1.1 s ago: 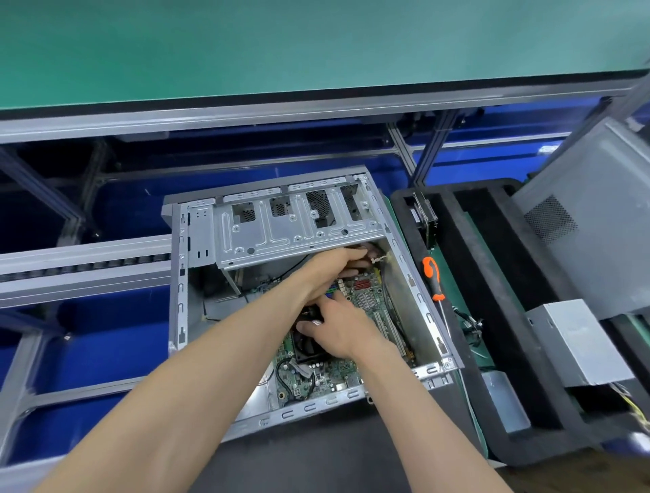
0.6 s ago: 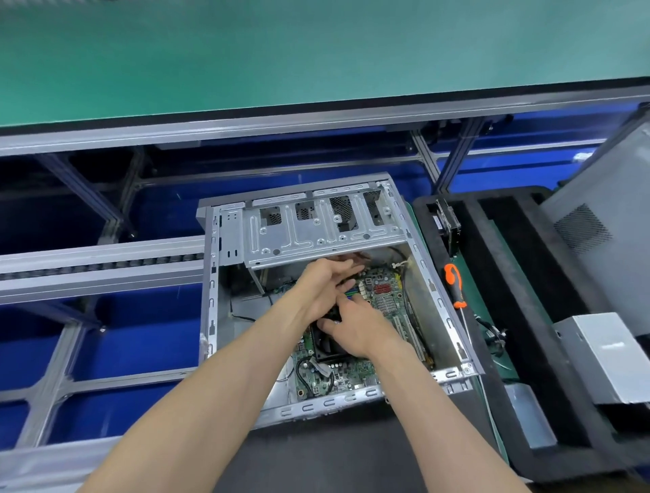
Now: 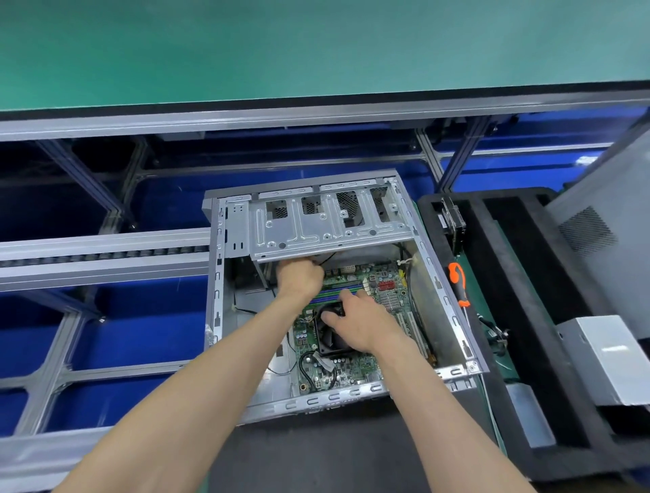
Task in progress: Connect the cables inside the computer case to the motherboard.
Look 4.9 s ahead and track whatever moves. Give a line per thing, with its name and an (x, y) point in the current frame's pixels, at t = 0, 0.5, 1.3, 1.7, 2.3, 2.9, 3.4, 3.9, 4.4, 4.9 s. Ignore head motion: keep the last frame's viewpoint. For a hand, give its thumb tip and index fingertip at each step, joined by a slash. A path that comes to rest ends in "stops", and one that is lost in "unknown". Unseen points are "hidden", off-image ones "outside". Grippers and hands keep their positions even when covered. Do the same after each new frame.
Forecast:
black cable with white tag: (284, 368) (284, 368) (284, 368) (277, 371) (283, 334) (290, 345) (289, 336) (295, 334) (292, 347) (298, 345)
thin black front-panel cable: (327, 260) (316, 263) (338, 267) (354, 264) (361, 263) stops
left hand: (310, 266)/(311, 278) (296, 276)/(296, 271) (310, 288)/(322, 286) (273, 341)/(275, 346) (268, 338)/(268, 343) (278, 295)/(276, 306) (287, 269)/(285, 272) (317, 273)/(329, 286) (312, 296)/(305, 303) (318, 276)/(317, 262)
right hand: (324, 312)/(342, 296) (325, 310)/(343, 296) (343, 286)/(338, 296) (348, 276)/(348, 299) (345, 310)/(340, 276) (348, 311)/(340, 285) (352, 305)/(341, 285) (343, 289)/(335, 265) (345, 272)/(343, 278) (354, 279)/(347, 265)

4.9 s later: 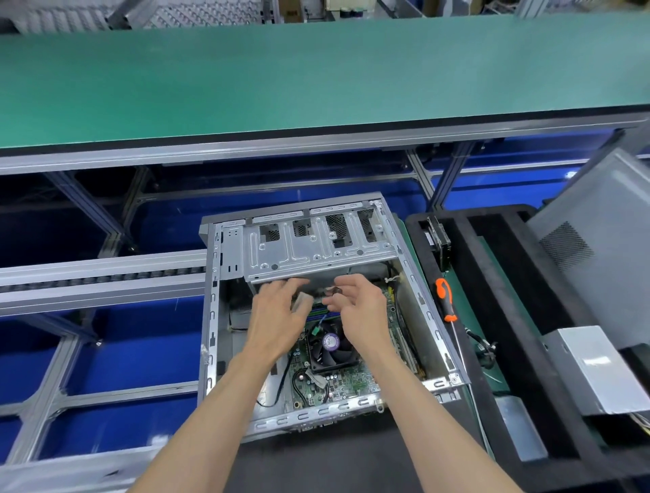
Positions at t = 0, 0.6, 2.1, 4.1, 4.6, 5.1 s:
black cable with white tag: (288, 361) (297, 360) (301, 348) hidden hidden (332, 315)
left hand: (308, 294)/(308, 281) (318, 289)/(324, 291) (329, 290)/(333, 299) unknown
right hand: (342, 296)/(335, 284) (341, 294)/(334, 288) (339, 308)/(331, 294) (371, 312)/(387, 289) (364, 310)/(376, 291) (361, 311)/(372, 295)

